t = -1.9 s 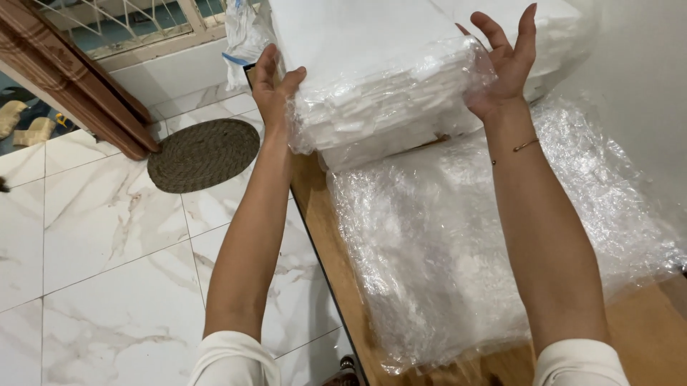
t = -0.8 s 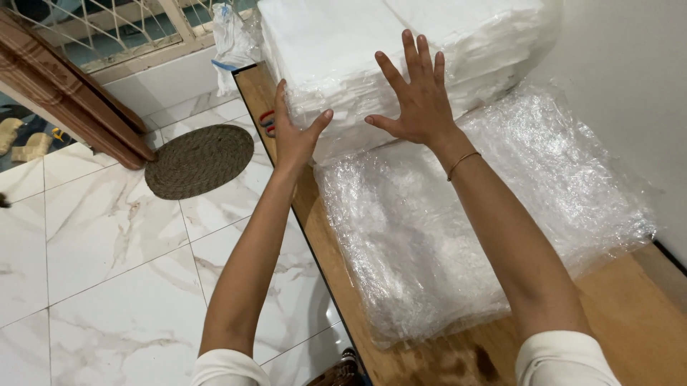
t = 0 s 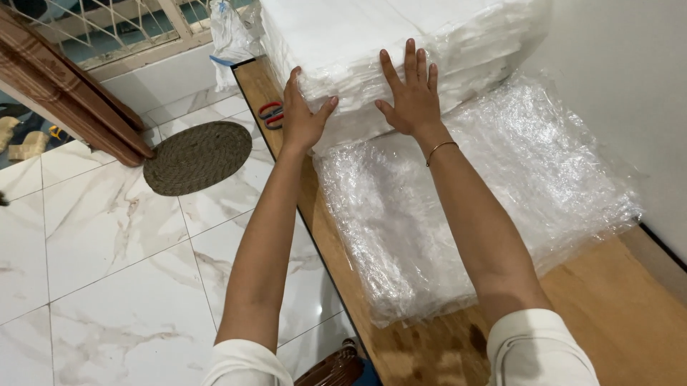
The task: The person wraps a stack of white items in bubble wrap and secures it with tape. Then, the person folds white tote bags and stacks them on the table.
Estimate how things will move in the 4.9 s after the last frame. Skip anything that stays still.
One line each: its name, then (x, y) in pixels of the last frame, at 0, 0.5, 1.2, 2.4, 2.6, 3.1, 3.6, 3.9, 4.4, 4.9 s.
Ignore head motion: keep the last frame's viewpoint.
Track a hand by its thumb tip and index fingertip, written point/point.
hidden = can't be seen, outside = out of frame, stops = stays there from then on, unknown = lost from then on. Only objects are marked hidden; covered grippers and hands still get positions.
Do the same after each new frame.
plastic-wrapped bundle of white bags: (349, 48) (348, 76) (348, 76) hidden hidden hidden hidden hidden hidden hidden
left hand: (335, 96)/(298, 69) (380, 150)/(367, 104) outside/(624, 355) outside outside outside outside outside outside outside
right hand: (377, 100)/(383, 52) (450, 166)/(460, 134) outside/(668, 383) outside outside outside outside outside outside outside

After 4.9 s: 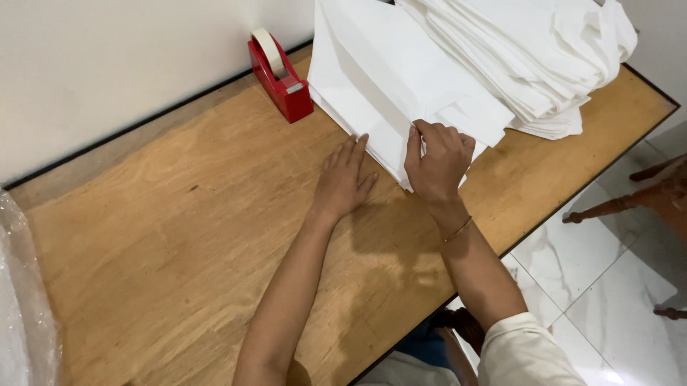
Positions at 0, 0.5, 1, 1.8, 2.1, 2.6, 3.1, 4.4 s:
small bunch of white tote bags: (410, 73) (387, 79) (350, 72) (212, 217) (207, 212) (226, 208) stops
left hand: (376, 176)/(366, 138) (388, 159)/(358, 112) (260, 147)/(210, 104) (155, 255)/(112, 245) (172, 257)/(130, 232) (189, 248)/(164, 227) (178, 242)/(163, 231) (243, 229)/(221, 203)
right hand: (416, 129)/(415, 126) (394, 153)/(390, 130) (416, 144)/(423, 130) (297, 257)/(282, 231) (293, 239)/(288, 206) (297, 221)/(291, 200) (293, 234)/(291, 209) (342, 159)/(346, 137)

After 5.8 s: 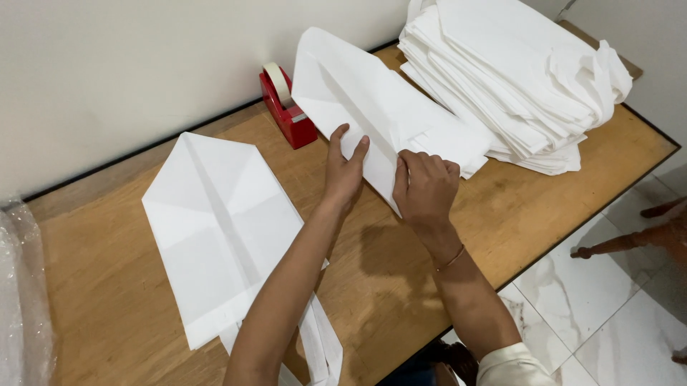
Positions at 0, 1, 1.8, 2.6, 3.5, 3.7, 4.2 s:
small bunch of white tote bags: (381, 113) (379, 93) (186, 174) (221, 219) stops
left hand: (365, 135)/(345, 127) (304, 112)/(292, 88) (141, 228)/(129, 226) (162, 260)/(160, 250) (163, 261)/(158, 250) (164, 262)/(157, 247) (172, 262)/(166, 247)
right hand: (402, 160)/(401, 156) (425, 170)/(431, 149) (337, 295)/(322, 215) (325, 300)/(306, 294) (325, 259)/(310, 241) (330, 260)/(306, 247) (311, 262)/(301, 258)

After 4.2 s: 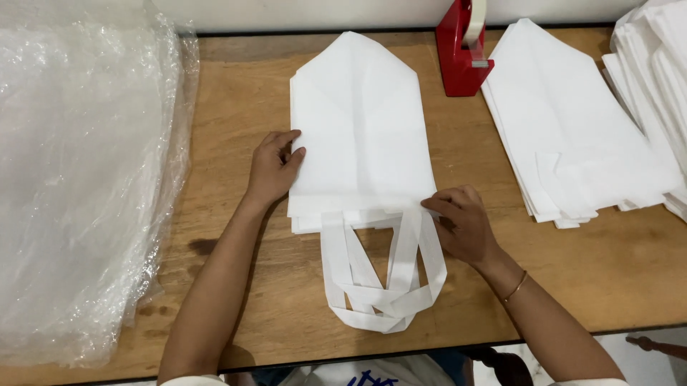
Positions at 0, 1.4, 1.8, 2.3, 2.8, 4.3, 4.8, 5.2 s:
small bunch of white tote bags: (360, 131) (355, 137) (364, 147) (364, 147) (364, 147) (364, 147) (364, 147) hidden
small bunch of white tote bags: (567, 123) (567, 123) (567, 123) (567, 123) (575, 126) (682, 61) (393, 122) (354, 134)
left hand: (300, 149)/(298, 133) (301, 148)/(294, 140) (327, 147)/(322, 135) (551, 156)/(524, 128) (555, 150)/(536, 129) (653, 171)/(679, 95) (329, 88)/(308, 57) (299, 123)/(275, 101)
right hand: (427, 212)/(423, 203) (423, 242)/(424, 196) (459, 210)/(468, 175) (511, 172)/(526, 155) (529, 173)/(528, 173) (666, 163)/outside (510, 167)/(454, 162) (425, 208)/(463, 159)

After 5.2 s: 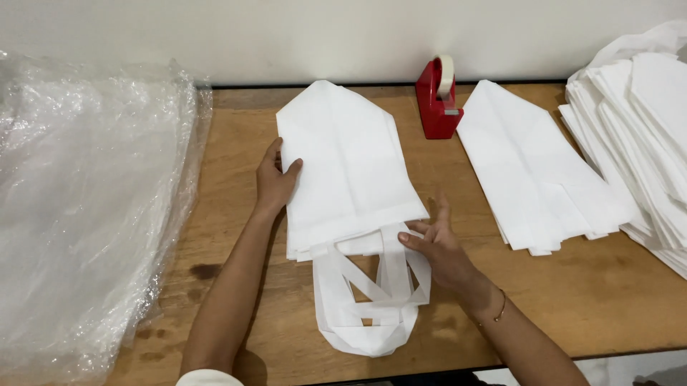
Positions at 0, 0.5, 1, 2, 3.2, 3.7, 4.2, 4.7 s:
small bunch of white tote bags: (346, 169) (345, 169) (350, 170) (349, 171) (352, 170) (359, 179) stops
left hand: (298, 160)/(278, 141) (296, 163)/(289, 146) (301, 167)/(292, 149) (292, 166)/(286, 161) (294, 167)/(291, 163) (446, 185)/(444, 156) (503, 170)/(482, 163) (528, 190)/(503, 173)
right hand: (408, 234)/(442, 191) (402, 250)/(388, 234) (412, 241)/(399, 237) (403, 218)/(414, 195) (407, 219)/(416, 193) (485, 201)/(500, 185) (495, 207)/(505, 197) (498, 210)/(504, 200)

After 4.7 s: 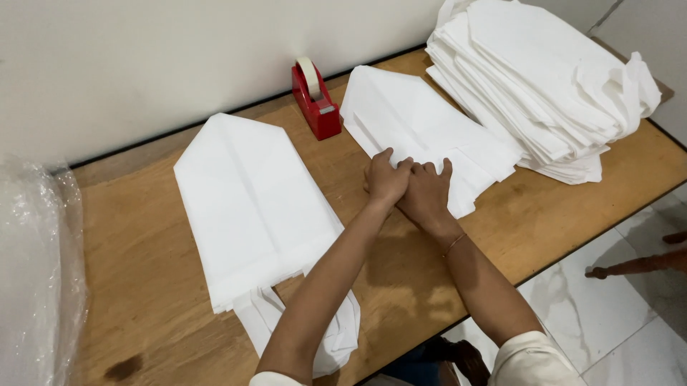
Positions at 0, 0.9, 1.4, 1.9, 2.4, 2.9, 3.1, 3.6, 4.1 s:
small bunch of white tote bags: (422, 131) (425, 136) (422, 134) (434, 109) (284, 185) (241, 204) (231, 202) (233, 206) (243, 205)
left hand: (410, 159)/(389, 149) (395, 153)/(377, 139) (389, 156)/(384, 143) (381, 162)/(338, 108) (214, 190)/(203, 159) (192, 218)/(164, 195) (194, 213)/(178, 194) (201, 216)/(181, 195) (195, 212)/(175, 200)
right hand: (398, 185)/(402, 172) (406, 175)/(402, 165) (394, 180)/(397, 165) (449, 169)/(452, 155) (380, 182)/(358, 165) (338, 243)/(322, 200) (326, 272)/(308, 201) (340, 253)/(289, 241) (320, 247)/(319, 232)

